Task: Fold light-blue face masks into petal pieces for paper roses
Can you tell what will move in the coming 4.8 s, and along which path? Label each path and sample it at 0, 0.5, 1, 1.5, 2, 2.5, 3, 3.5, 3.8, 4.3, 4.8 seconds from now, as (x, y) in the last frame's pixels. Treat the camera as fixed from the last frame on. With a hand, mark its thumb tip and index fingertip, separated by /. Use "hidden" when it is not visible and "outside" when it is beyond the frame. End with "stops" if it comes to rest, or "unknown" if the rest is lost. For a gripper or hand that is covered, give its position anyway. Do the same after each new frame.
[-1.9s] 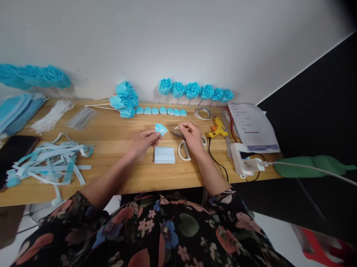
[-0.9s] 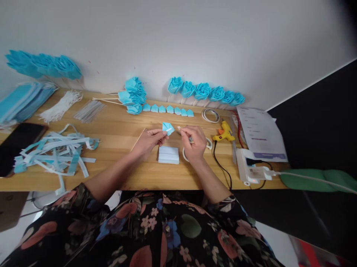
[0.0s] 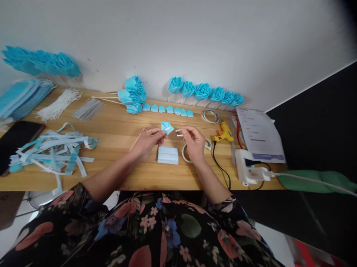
folded light-blue mask petal: (167, 128) (168, 130) (168, 131) (170, 133) (172, 134) (166, 134) stops
small white tape strip: (180, 135) (177, 136) (175, 137) (172, 138) (173, 140) (175, 138) (174, 140) hidden hidden hidden hidden
left hand: (168, 132)/(167, 137) (167, 134)/(166, 140) (169, 134)/(167, 137) (173, 138)/(169, 138) (174, 138)/(170, 139) (167, 135)/(164, 139) stops
right hand: (183, 130)/(181, 130) (179, 134)/(176, 134) (184, 132)/(181, 131) (175, 135)/(191, 112) (175, 136)/(189, 113) (177, 135)/(186, 115) (178, 138)/(177, 123) (180, 136)/(177, 135) (176, 138)/(172, 136) (173, 139)/(170, 138) (171, 141)/(167, 139)

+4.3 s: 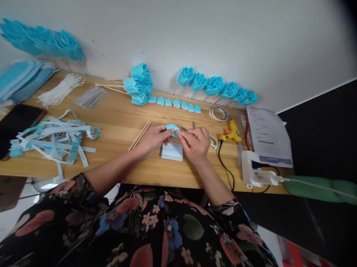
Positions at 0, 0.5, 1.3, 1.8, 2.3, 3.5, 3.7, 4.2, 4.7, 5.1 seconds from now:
folded light-blue mask petal: (173, 130) (173, 128) (178, 131) (181, 129) (177, 129) (178, 130) (178, 132) (178, 132) stops
left hand: (175, 131)/(173, 136) (175, 130)/(173, 135) (182, 139)/(181, 138) (178, 133)/(173, 137) (177, 132)/(171, 136) (178, 133)/(172, 137) (177, 135)/(172, 138) stops
right hand: (180, 134)/(176, 134) (177, 137)/(173, 134) (181, 132)/(200, 109) (184, 131)/(202, 109) (193, 127)/(194, 113) (187, 130)/(187, 125) (184, 133)/(183, 128) (184, 132)/(182, 128) stops

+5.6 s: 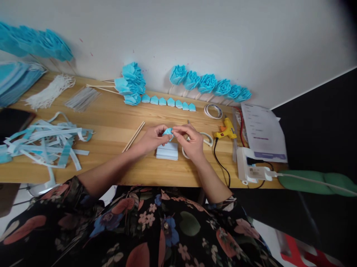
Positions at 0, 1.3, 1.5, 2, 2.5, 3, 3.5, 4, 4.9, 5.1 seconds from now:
right hand: (174, 133)/(171, 130) (177, 132)/(175, 125) (177, 132)/(174, 126) (176, 132)/(173, 128) (176, 132)/(173, 128) (175, 132)/(171, 129) (178, 130)/(174, 124) (174, 133)/(173, 133) (171, 136)/(173, 139) (173, 134)/(172, 133)

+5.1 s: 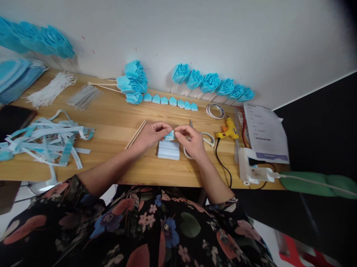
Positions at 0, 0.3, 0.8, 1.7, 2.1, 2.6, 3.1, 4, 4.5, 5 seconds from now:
right hand: (175, 133)/(174, 133) (175, 133)/(174, 134) (175, 134)/(174, 138) (174, 136)/(173, 124) (174, 134)/(174, 124) (174, 134)/(171, 125) stops

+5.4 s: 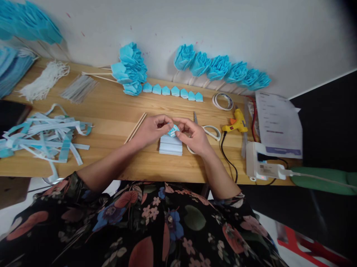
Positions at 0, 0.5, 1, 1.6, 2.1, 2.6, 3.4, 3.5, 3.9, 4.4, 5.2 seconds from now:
folded light-blue mask petal: (173, 131) (174, 127) (175, 127) (175, 126) (175, 123) (178, 121) (207, 99) stops
left hand: (174, 125)/(172, 128) (175, 131)/(173, 133) (173, 131)/(170, 134) (175, 131)/(173, 133) (175, 130)/(174, 132) (175, 128)/(169, 133) (171, 125)/(174, 122) (171, 124)/(174, 122) (171, 123)/(173, 122) (166, 117)/(168, 114) (166, 118)/(169, 117)
right hand: (175, 133)/(171, 121) (177, 131)/(173, 119) (178, 131)/(174, 118) (178, 130)/(175, 119) (177, 130)/(174, 118) (178, 128)/(178, 113) (210, 103)/(208, 99) (207, 104)/(207, 99) (207, 102)/(204, 97) (210, 109)/(206, 105) (174, 141)/(175, 140)

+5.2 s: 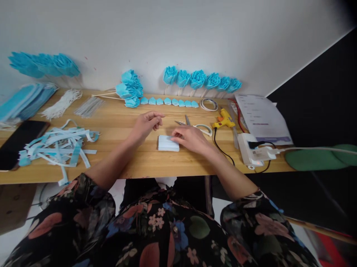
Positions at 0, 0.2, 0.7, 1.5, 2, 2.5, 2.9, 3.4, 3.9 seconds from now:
rectangular light-blue mask piece: (168, 142) (168, 142) (168, 142) (167, 133) (169, 136) (170, 136) (173, 134) (177, 134) (178, 133)
left hand: (161, 118)/(164, 118) (158, 112)/(160, 112) (135, 132)/(135, 125) (158, 120)/(162, 128) (149, 114)/(149, 111) (164, 113)/(162, 114) (171, 115)/(170, 115) (180, 115)/(180, 114) (190, 116)/(195, 110)
right hand: (171, 139)/(171, 139) (170, 143)/(171, 139) (171, 141)/(172, 141) (171, 133)/(173, 134) (170, 135)/(169, 134) (170, 134)/(168, 134) (173, 131)/(170, 132) (175, 129)/(172, 130) (177, 129)/(174, 131)

